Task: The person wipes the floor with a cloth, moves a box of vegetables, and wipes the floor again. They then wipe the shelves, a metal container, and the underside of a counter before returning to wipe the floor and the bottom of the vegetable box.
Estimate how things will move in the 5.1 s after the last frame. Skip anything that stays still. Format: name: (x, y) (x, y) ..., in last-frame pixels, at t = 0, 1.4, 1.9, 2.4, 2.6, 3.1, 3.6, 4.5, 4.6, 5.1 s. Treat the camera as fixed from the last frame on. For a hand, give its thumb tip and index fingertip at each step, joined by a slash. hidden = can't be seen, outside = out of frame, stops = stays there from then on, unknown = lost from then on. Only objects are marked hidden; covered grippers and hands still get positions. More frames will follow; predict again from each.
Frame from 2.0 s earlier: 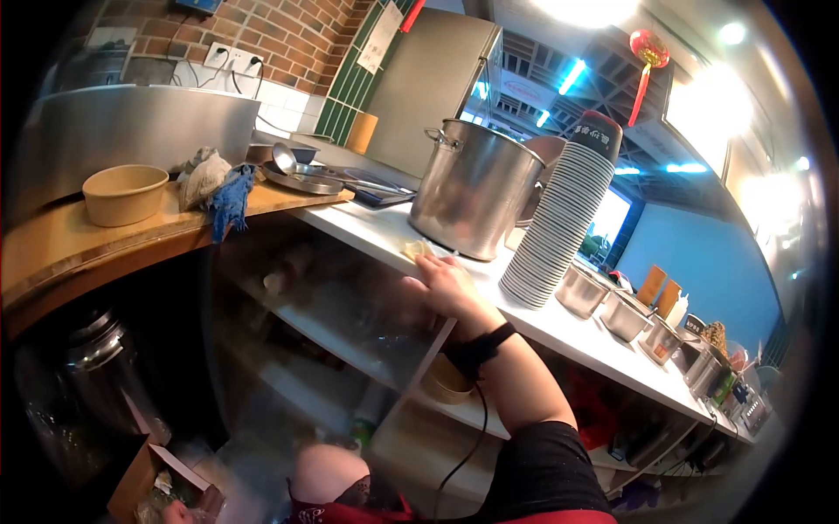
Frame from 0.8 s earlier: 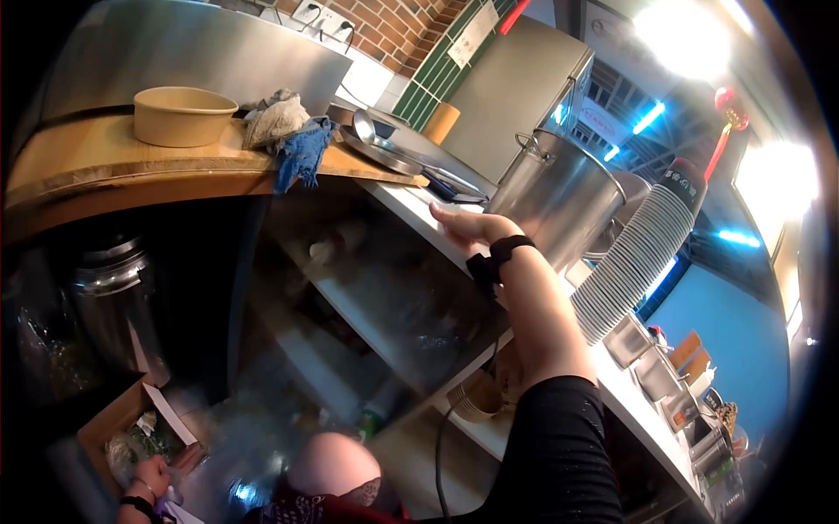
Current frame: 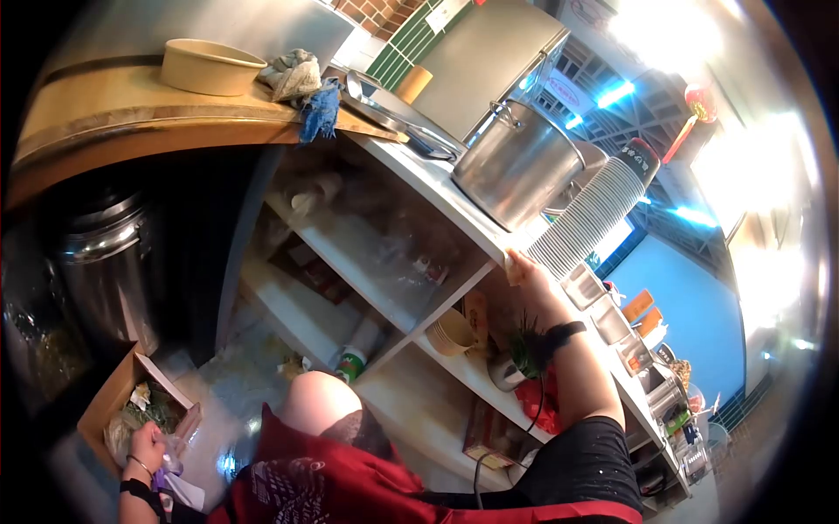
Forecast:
yellow-stained wiping tissue: (513, 266) (493, 189) (522, 270) (487, 240) (446, 200) (402, 156) (487, 224) (413, 162) (399, 159) (448, 186)
left hand: (157, 437)/(156, 433) (163, 435)/(159, 430) (162, 436)/(160, 433) (167, 440)/(164, 436) (166, 443)/(164, 438) (168, 440)/(166, 436) (170, 434)/(168, 431) (175, 434)/(171, 434) (176, 435)/(171, 433) (171, 443)/(167, 439)
right hand: (514, 254)/(510, 242) (511, 193)/(506, 192) (541, 272)/(540, 260) (494, 255)/(494, 237) (454, 218)/(449, 196) (399, 188)/(388, 170) (471, 255)/(470, 247) (408, 164)/(417, 170) (404, 166)/(407, 167) (449, 201)/(449, 201)

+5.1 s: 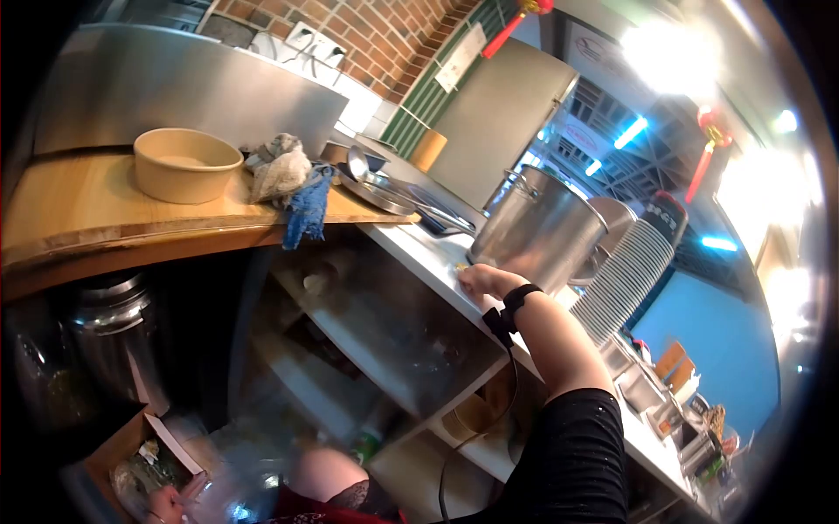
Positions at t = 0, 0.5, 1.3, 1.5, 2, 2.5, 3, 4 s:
yellow-stained wiping tissue: (461, 270) (381, 332) (238, 433) (243, 450) (206, 438) (212, 450) (265, 403) (284, 416)
clear plastic bag: hidden hidden (197, 518) (192, 507) outside outside outside hidden
crumpled soiled tissue wad: (307, 440) (307, 440) (307, 440) (307, 440) (307, 440) (307, 440) (304, 435) (298, 426)
left hand: (175, 500)/(172, 496) (176, 503)/(174, 500) (152, 502)/(148, 495) (139, 496)/(138, 492) outside outside outside outside
right hand: (463, 286)/(463, 285) (421, 244)/(407, 243) (246, 424)/(231, 419) (243, 443)/(233, 439) (215, 436)/(201, 432) (228, 472)/(212, 460) (257, 425)/(255, 409) (278, 433)/(285, 418)

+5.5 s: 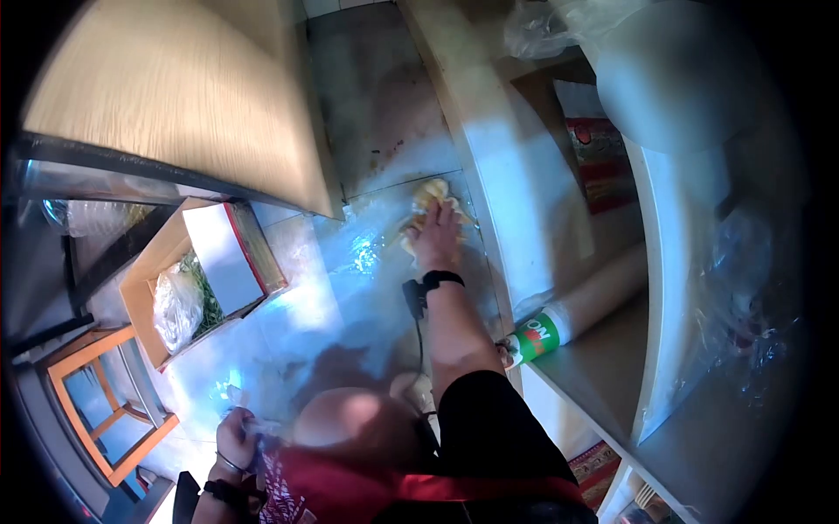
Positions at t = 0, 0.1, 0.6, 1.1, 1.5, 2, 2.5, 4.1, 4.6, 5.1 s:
yellow-stained wiping tissue: (430, 199) (402, 199) (413, 255) (418, 146) (358, 153) (323, 262) (322, 237) (270, 297) (260, 329) (252, 307)
cardboard box of vegetable scraps: (201, 282) (201, 282) (201, 282) (201, 282) (201, 282) (201, 282) (199, 279) hidden hidden (176, 290)
purple tissue pack: (260, 452) (261, 449) (260, 444) (254, 426) (249, 411) (245, 393) (247, 342) hidden hidden (218, 416)
white paper tissue: hidden hidden hidden hidden hidden hidden (277, 359) hidden hidden (232, 452)
crumpled soiled tissue wad: (422, 229) (395, 231) (407, 271) (406, 157) (355, 175) (324, 274) (322, 253) (280, 301) (267, 330) (261, 316)
left hand: (252, 425)/(250, 418) (252, 422)/(250, 414) (251, 419)/(249, 410) (246, 428)/(246, 423) (253, 425)/(247, 412) (214, 354)/(225, 350) (218, 317)/(235, 313) unknown
right hand: (411, 229)/(441, 200) (390, 230)/(414, 197) (413, 281)/(416, 261) (415, 158)/(426, 142) (366, 167)/(357, 158) (339, 258)/(332, 250) (335, 247)/(329, 229) (282, 288)/(266, 285) (257, 327)/(256, 326) (223, 299)/(214, 290)

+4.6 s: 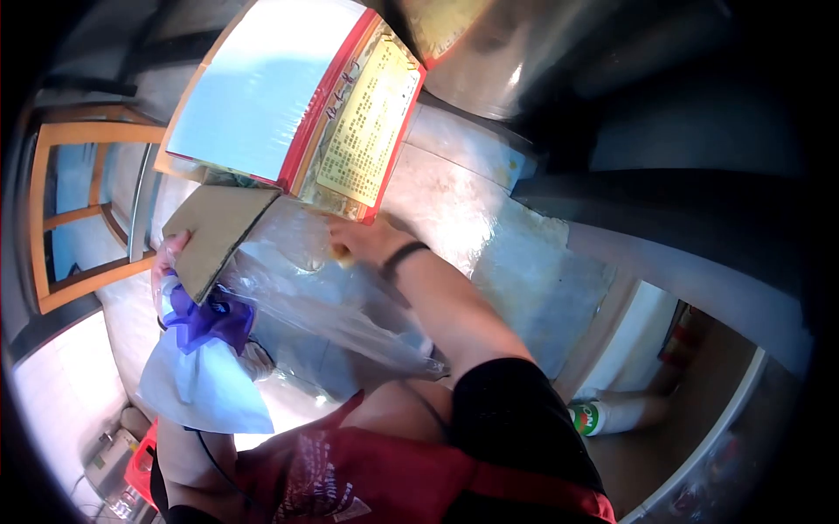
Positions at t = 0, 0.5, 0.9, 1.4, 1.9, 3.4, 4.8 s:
yellow-stained wiping tissue: (341, 249) (372, 224) (405, 199) (462, 226) (377, 276) (409, 330) (221, 110)
cardboard box of vegetable scraps: hidden (281, 113) (271, 108) (257, 114) (261, 127) (243, 143) (244, 139)
purple tissue pack: hidden (223, 329) (227, 328) (229, 323) (236, 317) (217, 319) (70, 307)
white paper tissue: hidden (215, 393) (217, 392) (227, 390) (232, 382) (238, 388) (74, 399)
clear plastic bag: hidden (329, 311) (336, 317) (325, 322) (332, 319) (315, 359) (190, 337)
crumpled soiled tissue wad: (343, 254) (369, 242) (395, 230) (459, 248) (360, 287) (393, 334) (250, 152)
right hand: (339, 244)/(337, 241) (343, 185)/(335, 164) (394, 177)/(384, 157) (469, 226)/(466, 205) (362, 304)/(342, 281) (398, 353)/(391, 329) (111, 188)/(129, 168)

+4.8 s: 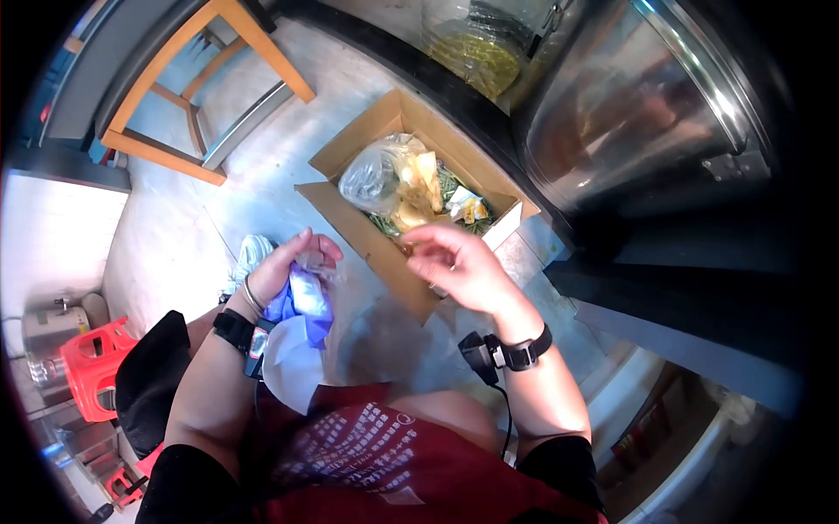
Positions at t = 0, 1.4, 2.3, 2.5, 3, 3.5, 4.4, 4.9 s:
purple tissue pack: (302, 296) (375, 225) (443, 288) (449, 290) (437, 308) (472, 385) (436, 374) (429, 363)
white paper tissue: (292, 364) (435, 206) (489, 274) (528, 282) (580, 281) (541, 348) (526, 359) (541, 367)
clear plastic bag: (338, 314) (449, 246) stops
left hand: (312, 229)/(339, 259) (343, 172)/(367, 181) (417, 224)/(435, 240) (419, 221)/(437, 236) (431, 225)/(422, 245) (525, 357)/(520, 338) (471, 333)/(471, 329) (464, 314)/(463, 311)
right hand: (413, 266)/(409, 243) (472, 234)/(501, 193) (467, 291)/(473, 271) (494, 299)/(504, 270) (601, 292)/(606, 266) (560, 358)/(558, 349) (509, 363)/(516, 360) (559, 381)/(572, 380)

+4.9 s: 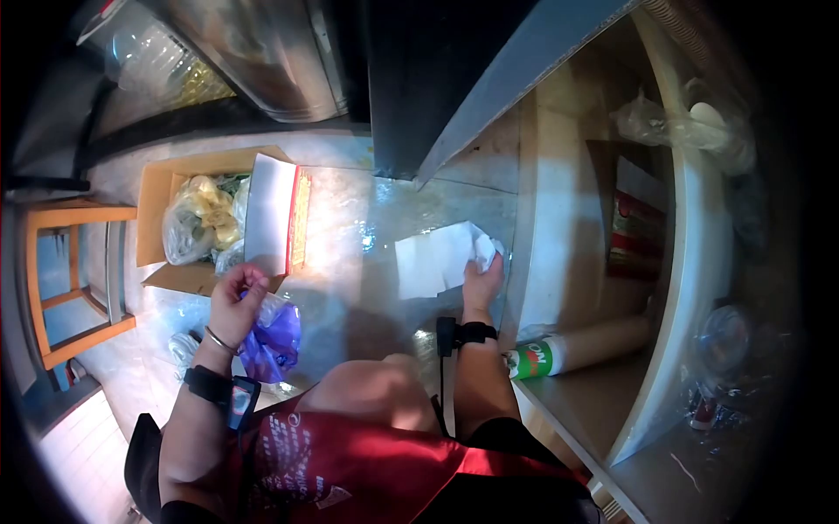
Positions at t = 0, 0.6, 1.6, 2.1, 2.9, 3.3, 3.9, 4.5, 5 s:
purple tissue pack: (270, 341) (255, 343) (239, 335) (242, 344) (240, 325) (208, 347) (197, 383) (204, 387) (202, 411)
white paper tissue: (443, 258) (412, 233) (407, 245) (380, 203) (359, 167) (386, 240) hidden (397, 34) (387, 155)
left hand: (265, 279)/(262, 277) (250, 287)/(247, 284) (228, 274)/(225, 274) (198, 289)/(208, 301) (205, 265)/(218, 267) (154, 288)/(173, 295) (171, 316)/(177, 319) (182, 329)/(184, 327) (175, 355)/(176, 356)
right hand: (473, 258)/(488, 246) (365, 258)/(375, 233) (359, 281)/(373, 254) (362, 231)/(359, 207) (353, 201)/(353, 175) (381, 269)/(368, 262) unknown

